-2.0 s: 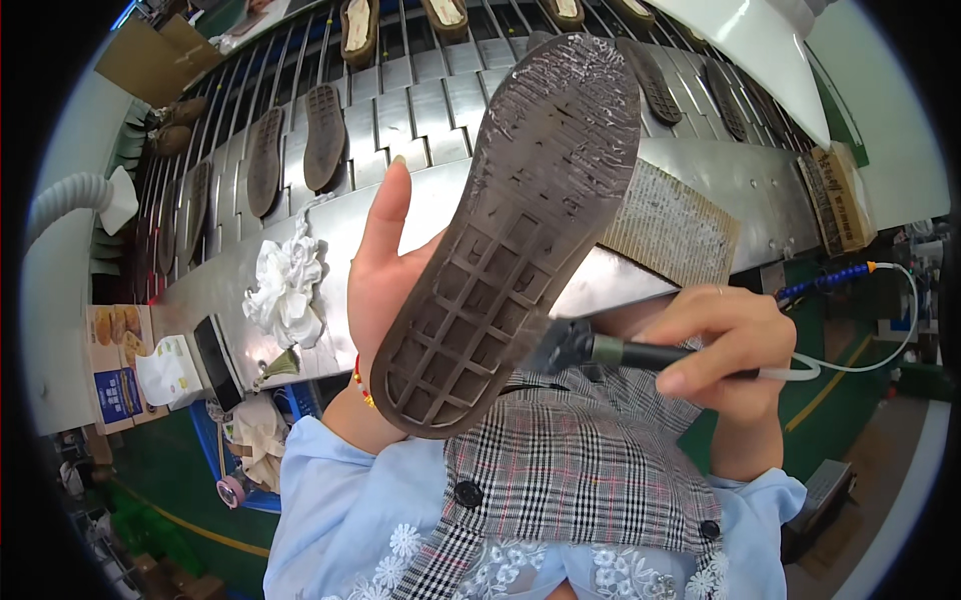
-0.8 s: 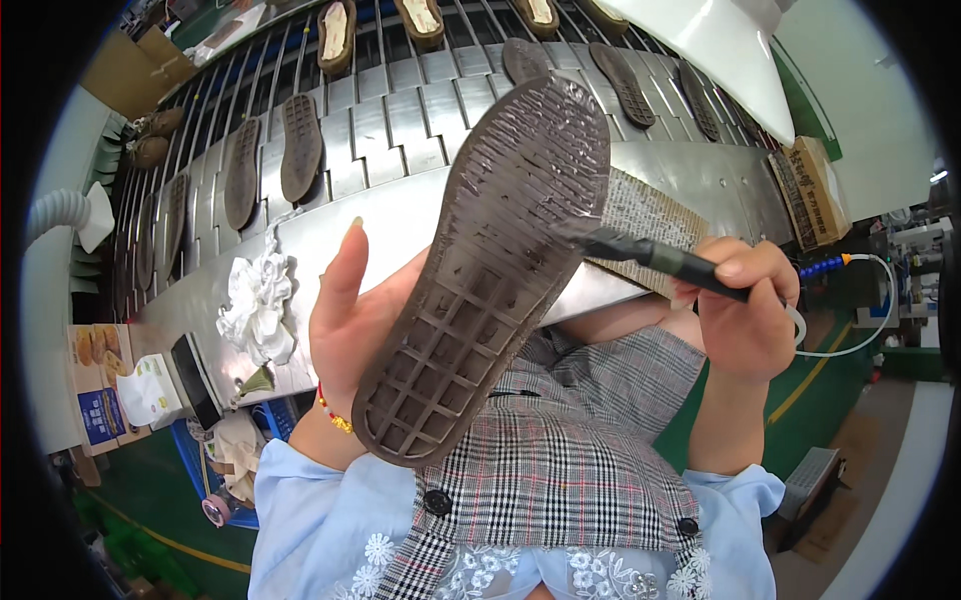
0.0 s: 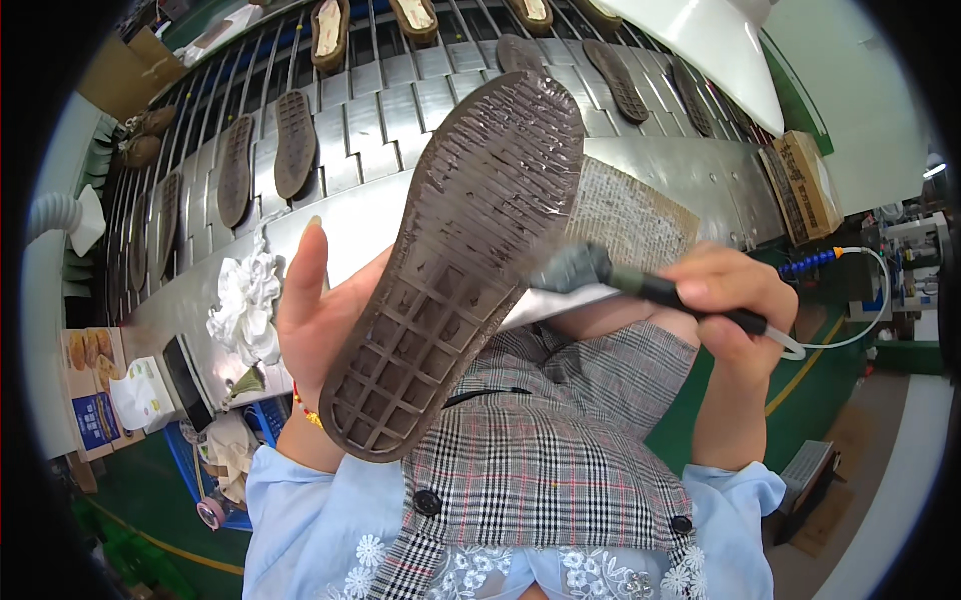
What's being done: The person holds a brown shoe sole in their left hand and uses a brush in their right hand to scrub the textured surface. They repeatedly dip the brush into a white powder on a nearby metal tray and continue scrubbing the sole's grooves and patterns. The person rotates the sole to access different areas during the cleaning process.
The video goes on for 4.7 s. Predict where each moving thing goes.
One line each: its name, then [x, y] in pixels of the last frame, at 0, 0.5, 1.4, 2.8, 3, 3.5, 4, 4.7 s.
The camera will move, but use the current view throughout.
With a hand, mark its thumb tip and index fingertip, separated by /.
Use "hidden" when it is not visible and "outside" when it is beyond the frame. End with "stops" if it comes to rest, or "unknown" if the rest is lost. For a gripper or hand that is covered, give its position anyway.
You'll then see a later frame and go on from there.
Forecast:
glue brush with black handle: [646, 285] [663, 286] [573, 376] [537, 381] [517, 425] [564, 374] [640, 255] [531, 262]
brown shoe sole: [458, 267] [441, 261] [414, 281] [377, 298] [379, 290] [394, 244] [388, 110] [388, 110]
brown shoe sole: [293, 144] [293, 144] [293, 144] [293, 144] [293, 144] [293, 144] [327, 124] [400, 208]
left hand: [298, 230]/[444, 219] [282, 238]/[423, 222] [285, 236]/[436, 217] [313, 219]/[436, 211] [321, 209]/[440, 203] [346, 182]/[434, 178] [325, 133]/[296, 125] [326, 205]/[399, 158]
right hand: [686, 346]/[677, 300] [710, 315]/[694, 271] [609, 415]/[593, 385] [589, 423]/[558, 391] [561, 451]/[532, 425] [618, 393]/[588, 358] [664, 280]/[654, 251] [586, 282]/[556, 246]

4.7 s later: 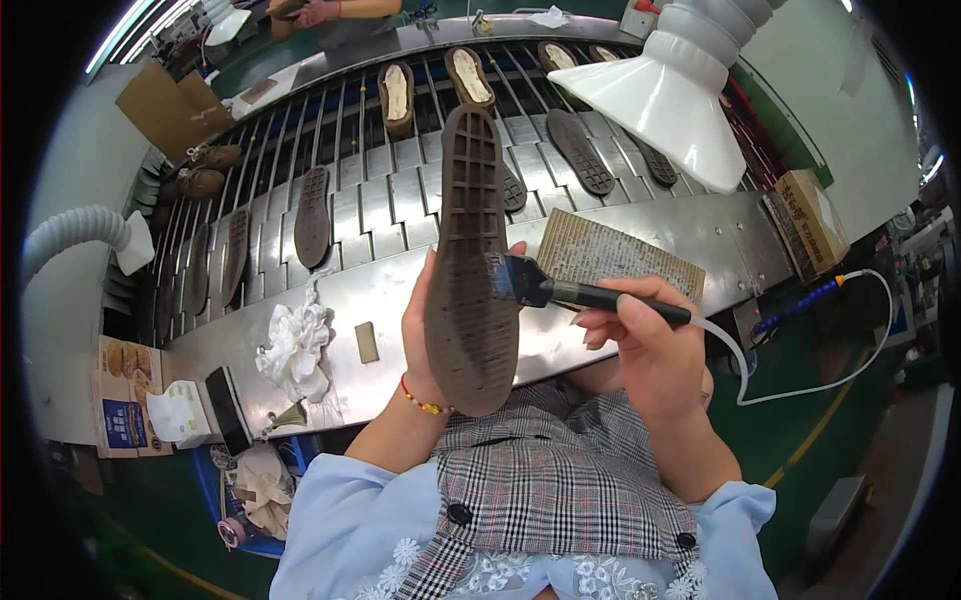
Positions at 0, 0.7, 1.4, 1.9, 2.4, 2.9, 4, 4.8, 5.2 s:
glue brush with black handle: [589, 295] [528, 388] [524, 414] [545, 404] [568, 380] [587, 357] [550, 346] [456, 422] [463, 420]
brown shoe sole: [471, 262] [416, 242] [423, 260] [455, 291] [466, 311] [461, 322] [480, 313] [434, 258] [411, 265]
left hand: [421, 251]/[483, 219] [360, 263]/[385, 197] [348, 243]/[420, 194] [401, 237]/[489, 225] [390, 249]/[478, 246] [371, 268]/[452, 267] [448, 319]/[499, 301] [392, 297]/[431, 229] [369, 294]/[399, 218]
right hand: [629, 306]/[606, 284] [538, 439]/[538, 401] [547, 444]/[530, 416] [566, 451]/[544, 427] [598, 419]/[577, 396] [631, 409]/[613, 376] [583, 352]/[567, 336] [468, 464]/[479, 426] [480, 468]/[482, 427]

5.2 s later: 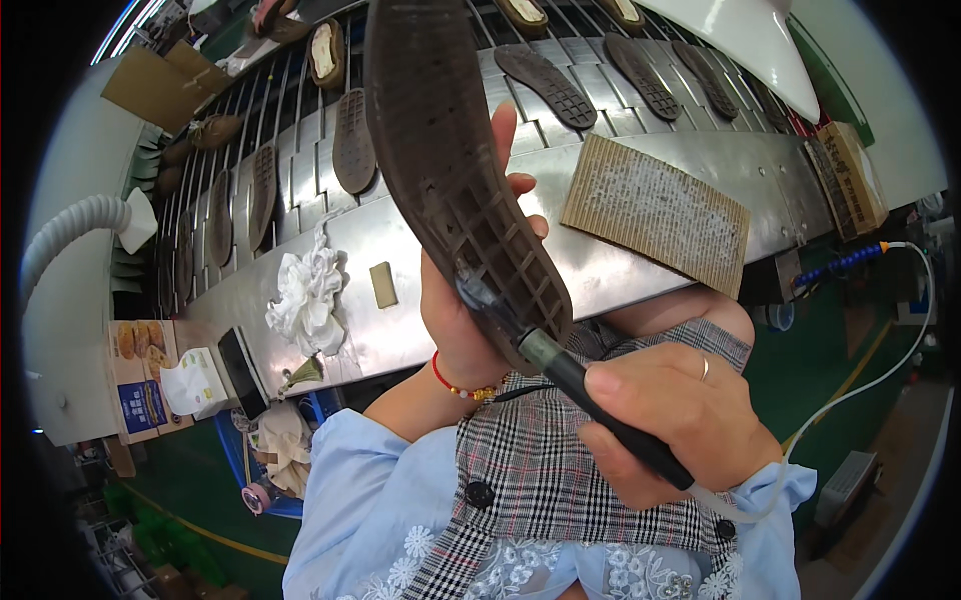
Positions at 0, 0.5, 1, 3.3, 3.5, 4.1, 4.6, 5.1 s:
glue brush with black handle: [568, 372] [573, 401] [574, 421] [693, 349] [704, 298] [727, 274] [714, 209] [627, 196]
brown shoe sole: [463, 187] [421, 183] [424, 189] [531, 275] [529, 275] [493, 267] [476, 241] [559, 288]
left hand: [431, 217]/[460, 126] [383, 212]/[408, 114] [358, 181]/[424, 128] [380, 237]/[513, 230] [375, 239]/[508, 233] [373, 245]/[497, 232] [490, 352]/[475, 233] [507, 373]/[511, 283]
right hand: [583, 429]/[602, 381] [593, 438]/[600, 390] [609, 443]/[601, 405] [744, 394]/[734, 361] [745, 370]/[736, 336] [776, 316]/[768, 268] [717, 251]/[709, 214] [540, 291]/[597, 192]

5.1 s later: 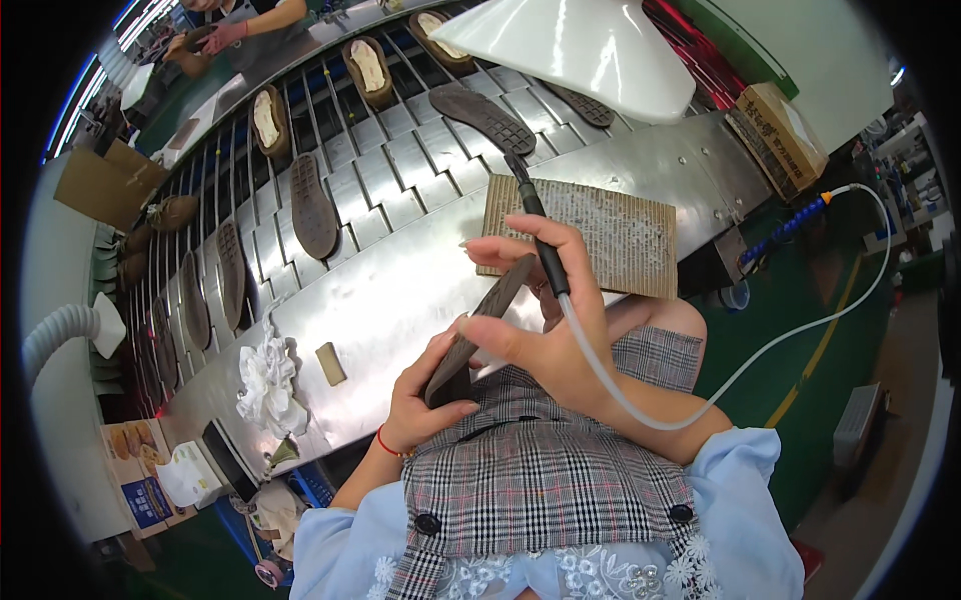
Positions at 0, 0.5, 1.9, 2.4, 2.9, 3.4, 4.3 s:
glue brush with black handle: [538, 222] [542, 235] [597, 240] [605, 250] [506, 287] [450, 389] [445, 439]
brown shoe sole: [480, 327] [472, 331] [367, 189] stops
brown shoe sole: [312, 206] [312, 206] [362, 212] [389, 205] [432, 254] [358, 249] [295, 281]
left hand: [475, 414]/[458, 329] [376, 339]/[475, 340] [339, 219]/[365, 213] [355, 208]/[388, 189] [391, 252]/[437, 207] [331, 293]/[376, 221] [237, 296]/[264, 213]
right hand: [473, 333]/[511, 225] [545, 245]/[526, 236] [634, 247]/[606, 231] [651, 255]/[619, 246] [539, 295]/[519, 268] [484, 441]/[458, 404] [498, 463]/[456, 433]

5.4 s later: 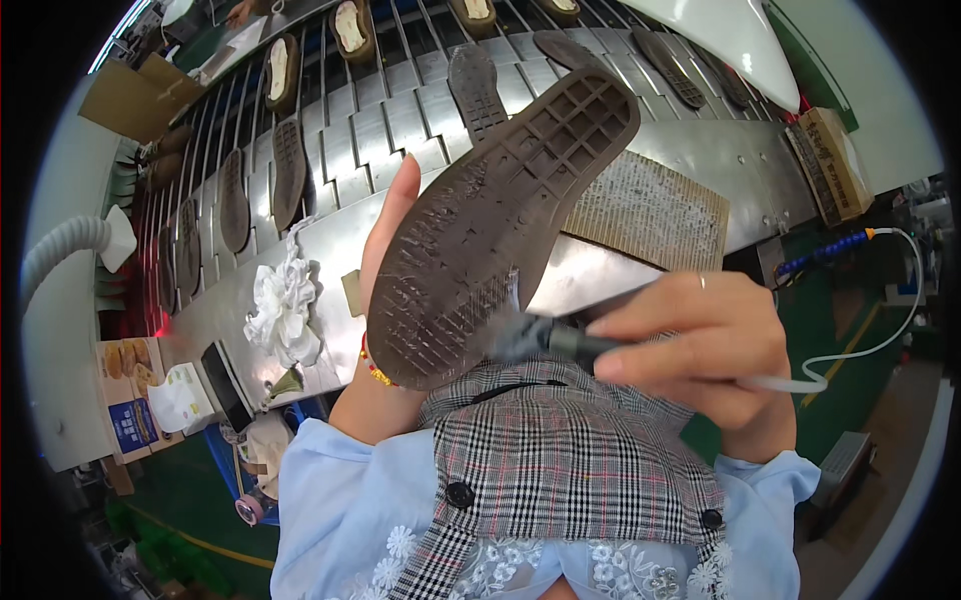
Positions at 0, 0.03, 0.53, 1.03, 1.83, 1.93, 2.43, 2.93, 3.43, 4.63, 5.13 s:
glue brush with black handle: [598, 349] [598, 378] [637, 337] [692, 231] [582, 347] [551, 363] [529, 386] [524, 419] [524, 433] [602, 374] [609, 367]
brown shoe sole: [493, 228] [490, 231] [485, 247] [411, 261] [445, 179] [426, 179] [364, 175] [356, 187] [403, 205] [466, 272] [456, 280]
left hand: [407, 165]/[504, 159] [405, 165]/[503, 158] [376, 190]/[488, 177] [365, 248]/[441, 225] [446, 211]/[533, 165] [433, 211]/[515, 150] [359, 213]/[423, 121] [310, 192]/[363, 122] [340, 167]/[431, 121] [377, 202]/[504, 214] [340, 224]/[463, 218]
right hand: [654, 411]/[623, 379] [658, 409]/[627, 378] [694, 379]/[664, 336] [782, 241]/[705, 199] [607, 396]/[608, 336] [583, 417]/[586, 358] [568, 435]/[556, 387] [564, 445]/[543, 403] [569, 461]/[535, 438] [644, 448]/[625, 433] [667, 432]/[646, 408]

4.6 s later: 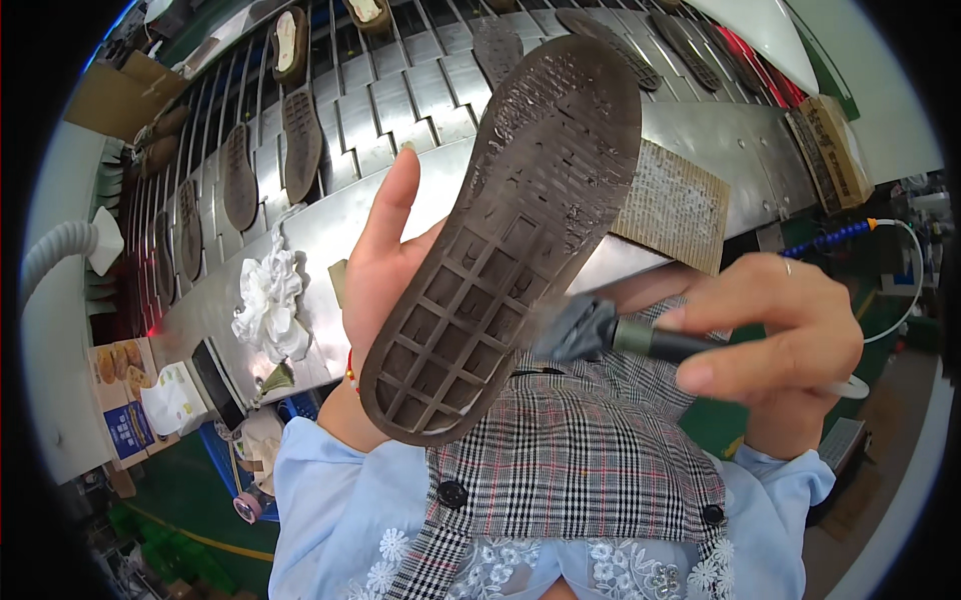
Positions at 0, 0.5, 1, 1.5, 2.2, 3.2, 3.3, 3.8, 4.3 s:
glue brush with black handle: [658, 343] [666, 335] [678, 205] [668, 213] [563, 214] [477, 425] [501, 381] [518, 376] [545, 356]
brown shoe sole: [506, 243] [498, 251] [463, 197] [394, 87] stops
brown shoe sole: [302, 145] [302, 145] [302, 145] [317, 139] [413, 151] [330, 167] [324, 171] [386, 192] [437, 218]
left hand: [395, 176]/[535, 187] [356, 198]/[496, 188] [380, 143]/[483, 138] [317, 146]/[291, 147] [358, 163]/[414, 108] [232, 223]/[284, 101] [225, 223]/[258, 103] [288, 171]/[408, 106] [339, 169]/[463, 146]
right hand: [706, 415]/[683, 402] [727, 396]/[705, 373] [762, 259]/[714, 198] [712, 236]/[685, 204] [635, 215]/[580, 198] [527, 446]/[492, 412] [532, 451]/[498, 416] [559, 446]/[518, 422] [596, 455]/[559, 440]

